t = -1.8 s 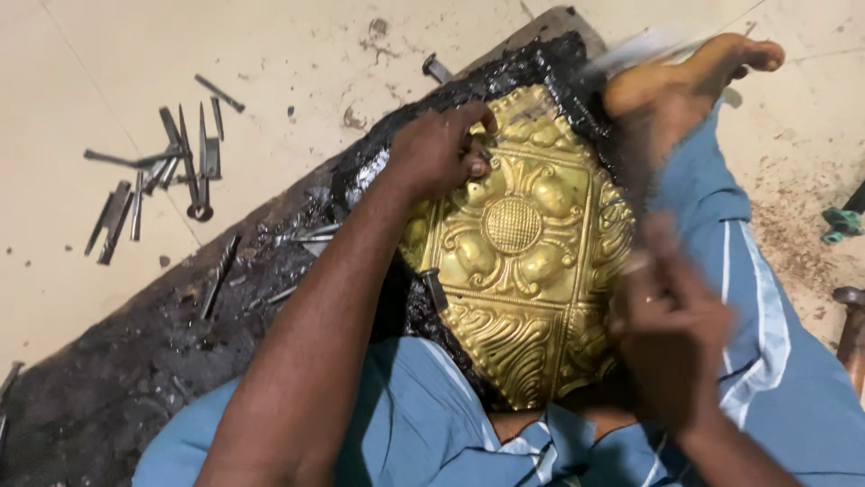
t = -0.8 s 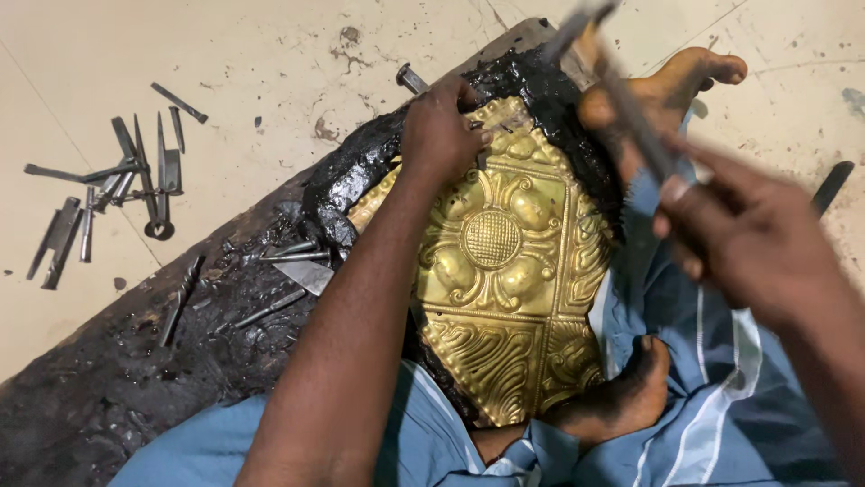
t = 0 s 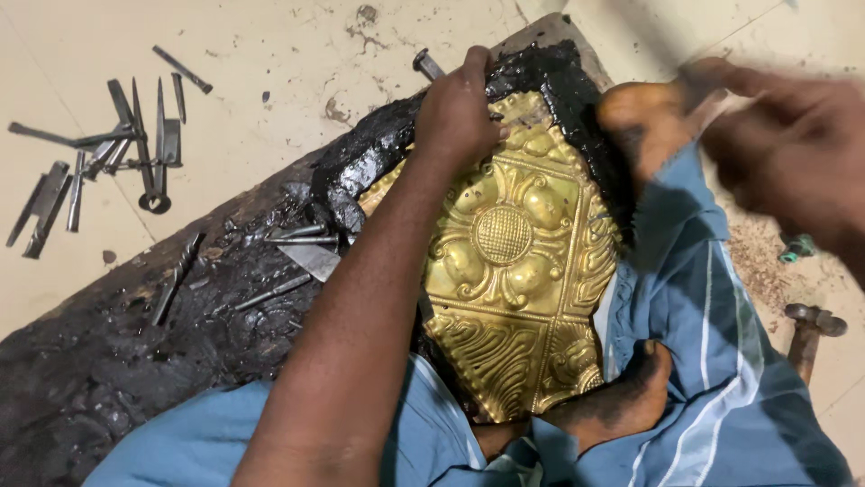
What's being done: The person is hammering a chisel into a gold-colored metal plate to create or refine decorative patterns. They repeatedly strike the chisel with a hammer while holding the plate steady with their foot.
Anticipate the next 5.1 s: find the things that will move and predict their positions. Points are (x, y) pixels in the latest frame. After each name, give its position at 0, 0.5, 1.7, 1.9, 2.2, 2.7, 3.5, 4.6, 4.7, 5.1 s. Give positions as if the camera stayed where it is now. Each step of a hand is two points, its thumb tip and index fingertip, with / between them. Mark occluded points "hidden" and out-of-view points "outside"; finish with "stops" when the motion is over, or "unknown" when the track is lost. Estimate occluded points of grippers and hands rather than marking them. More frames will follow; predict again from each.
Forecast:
hammer with dark wooden handle: (683, 65) (678, 69) (571, 90) (552, 93) (536, 119) (663, 7) (540, 168) (641, 90) (707, 41) (649, 43)
small steel chisel: (492, 119) (486, 115) (467, 128) (457, 136) (454, 143) (455, 145) hidden (456, 121) (463, 125) (468, 112)
left hand: (506, 131)/(486, 67) (501, 124)/(462, 75) (478, 134)/(418, 96) (472, 134)/(413, 105) (468, 140)/(403, 114) (470, 149)/(400, 130) (468, 155)/(395, 140) (470, 127)/(463, 111) (477, 131)/(464, 105) (478, 122)/(446, 74)
right hand: (715, 139)/(699, 84) (703, 113)/(692, 126) (637, 47)/(640, 29) (619, 123)/(601, 80) (607, 125)/(587, 97) (595, 138)/(558, 81) (645, 219)/(592, 168) (687, 145)/(685, 74) (704, 95)/(706, 22) (685, 78)/(674, 77)

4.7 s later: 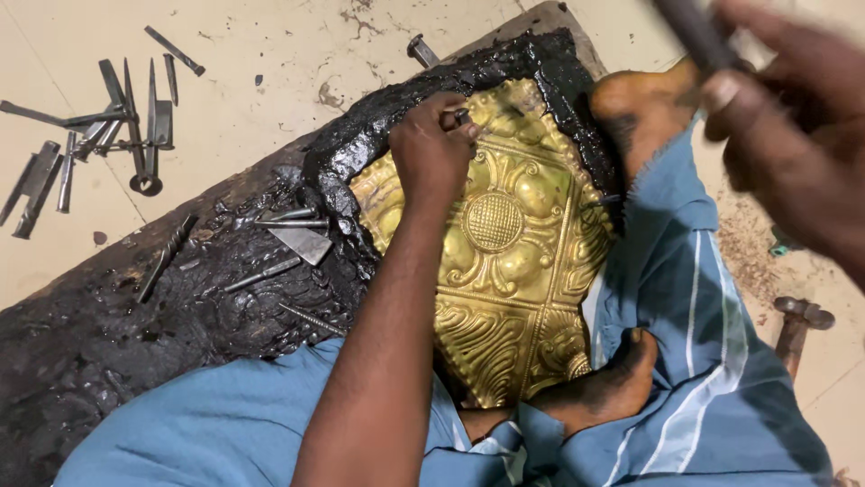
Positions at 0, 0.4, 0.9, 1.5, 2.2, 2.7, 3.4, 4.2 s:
hammer with dark wooden handle: (700, 38) (644, 39) (729, 66) (820, 95) (831, 128) (624, 188) (686, 208) (632, 230)
small steel chisel: (459, 118) (465, 106) (500, 105) (508, 114) (513, 116) (514, 117) (523, 132) (532, 148)
left hand: (473, 124)/(461, 98) (475, 116)/(444, 67) (499, 117)/(493, 65) (493, 122)/(508, 76) (501, 126)/(519, 83) (513, 124)/(537, 84) (518, 138)/(552, 101) (537, 140)/(561, 121)
right hand: (696, 90)/(700, 19) (679, 75)/(668, 74) (721, 133)/(713, 154) (701, 188)/(693, 189) (762, 191)/(738, 201) (660, 254)/(662, 209) (702, 267)/(691, 234) (622, 307)/(624, 287)

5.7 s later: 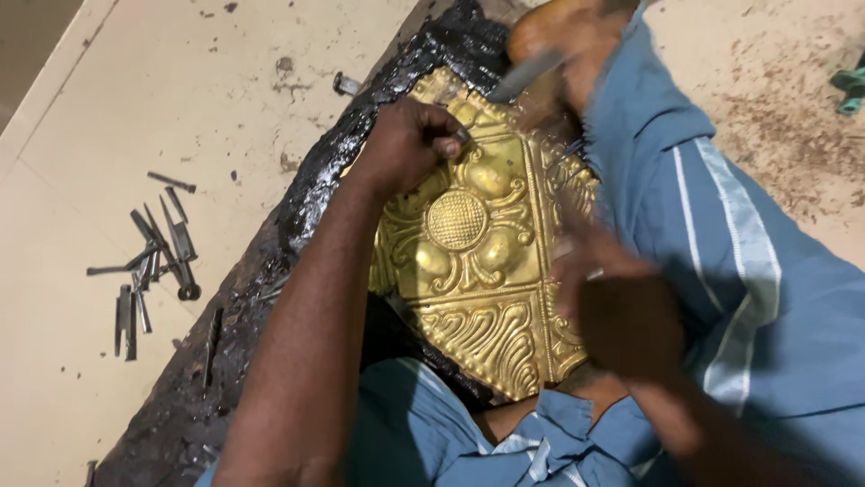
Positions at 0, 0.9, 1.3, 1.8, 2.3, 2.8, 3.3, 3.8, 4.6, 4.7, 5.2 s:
hammer with dark wooden handle: (565, 203) (726, 187) (539, 250) (645, 226) (531, 282) (517, 278) (565, 263) (627, 227) (557, 258) (680, 232) (547, 269)
small steel chisel: (461, 137) (471, 153) (472, 156) (471, 166) (477, 180) (480, 179) (461, 109) (473, 153) (470, 171) (476, 160) (477, 152)
left hand: (467, 145)/(466, 136) (463, 161)/(468, 157) (465, 163)/(473, 157) (464, 171)/(474, 164) (476, 177)/(481, 172) (470, 185)/(479, 184) (459, 127)/(456, 136) (471, 162)/(476, 156) (469, 164)/(478, 159) (467, 168)/(475, 173) (473, 149)/(478, 142)
right hand: (558, 252)/(558, 199) (628, 261)/(600, 270) (647, 275)/(572, 258) (714, 310)/(657, 246) (576, 308)/(646, 268) (505, 336)/(538, 282) (529, 328)/(562, 277) (555, 307)/(578, 273) (563, 293)/(580, 269) (579, 305)/(602, 281) (528, 318)/(554, 268)

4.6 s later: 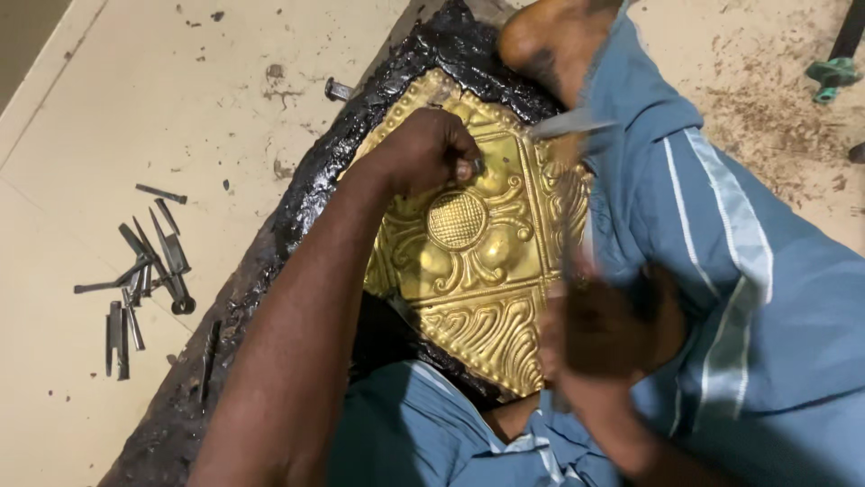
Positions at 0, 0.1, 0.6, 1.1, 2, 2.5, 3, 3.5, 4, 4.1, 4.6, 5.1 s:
hammer with dark wooden handle: (568, 250) (692, 221) (557, 262) (627, 196) (599, 203) (607, 171) (577, 165) (561, 140) (535, 145) (582, 88) (566, 66) (495, 77)
small steel chisel: (476, 166) (482, 154) (483, 147) (475, 140) (482, 140) (478, 126) (458, 137) (449, 124) (435, 117) (441, 110) (436, 110) (410, 106)
left hand: (475, 159)/(484, 154) (473, 163)/(481, 167) (479, 144)/(484, 136) (473, 149)/(475, 144) (470, 145)/(475, 153) (468, 139)/(470, 139) (459, 142)/(463, 139) (450, 130)/(448, 132) (447, 122)/(436, 120) (443, 125)/(437, 123) (439, 123)/(427, 119) (421, 112)/(416, 115)
right hand: (575, 285)/(591, 261) (591, 297)/(614, 273) (539, 311)/(564, 261) (577, 272)/(602, 219) (571, 269)/(578, 217) (588, 253)/(590, 199) (567, 225)/(574, 169) (565, 195)/(573, 138) (557, 174)/(559, 124) (564, 161)/(567, 111) (551, 106)/(553, 46) (523, 88)/(527, 72)

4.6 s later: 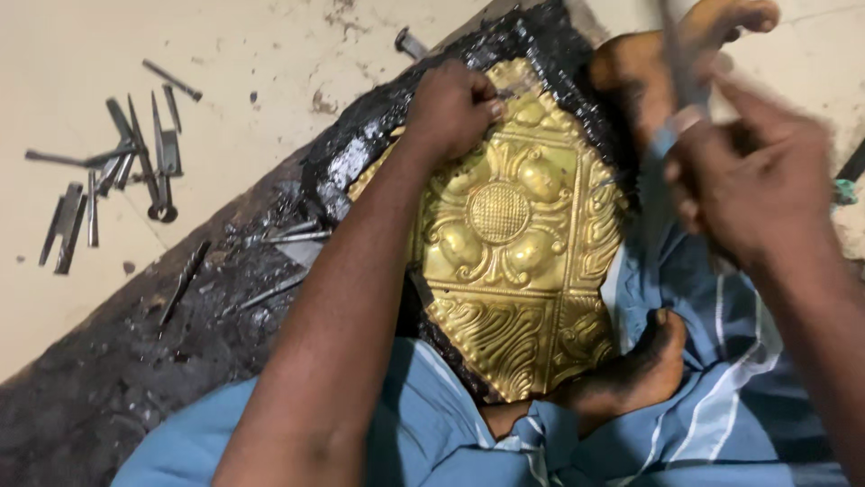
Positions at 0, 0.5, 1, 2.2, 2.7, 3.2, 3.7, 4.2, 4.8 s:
hammer with dark wooden handle: (687, 92) (610, 80) (571, 102) (638, 190) (609, 233) (591, 221) (546, 95) (520, 108) (434, 168)
small steel chisel: (501, 95) (476, 82) (460, 92) (499, 72) (360, 200) (401, 143) (425, 137) (418, 149) (406, 151)
left hand: (501, 109)/(489, 101) (486, 92)/(477, 94) (474, 94)/(458, 92) (510, 69)/(517, 57) (381, 197)/(365, 179) (419, 149)/(410, 128) (437, 149)/(406, 94) (437, 147)/(376, 90) (421, 159)/(346, 114)
right hand: (663, 125)/(674, 68) (643, 99)/(638, 86) (626, 132)/(613, 89) (637, 256)/(648, 195) (607, 301)/(628, 246) (619, 301)/(633, 219) (566, 145)/(567, 81) (588, 144)/(572, 101) (495, 168)/(470, 155)

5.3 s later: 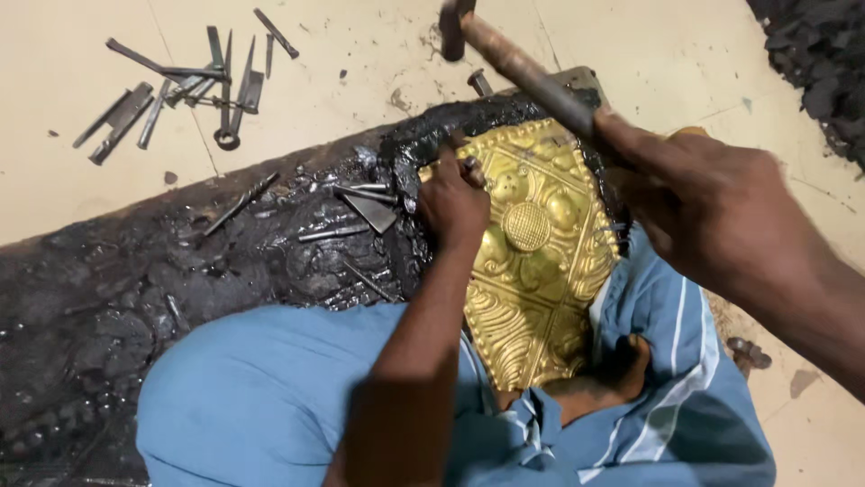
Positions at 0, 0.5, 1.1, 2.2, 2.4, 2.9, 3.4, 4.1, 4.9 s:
hammer with dark wooden handle: (568, 108) (545, 195) (544, 171) (618, 133) (577, 171) (569, 169) (546, 218) (564, 216) (604, 213)
small steel chisel: (469, 166) (464, 176) (465, 172) (466, 170) (462, 171) (460, 177) hidden hidden (473, 186)
left hand: (466, 182)/(450, 153) (460, 181)/(431, 144) (459, 184)/(422, 143) (460, 179)/(407, 132) (468, 174)/(404, 126) (466, 176)/(409, 128) (457, 188)/(413, 140) (465, 174)/(429, 151) (465, 199)/(425, 152)
right hand: (618, 183)/(586, 134) (601, 256)/(571, 191) (602, 252)/(574, 190) (637, 217)/(622, 156) (627, 229)/(594, 172) (624, 234)/(598, 171) (619, 277)/(574, 217) (646, 281)/(598, 222) (658, 286)/(637, 237)

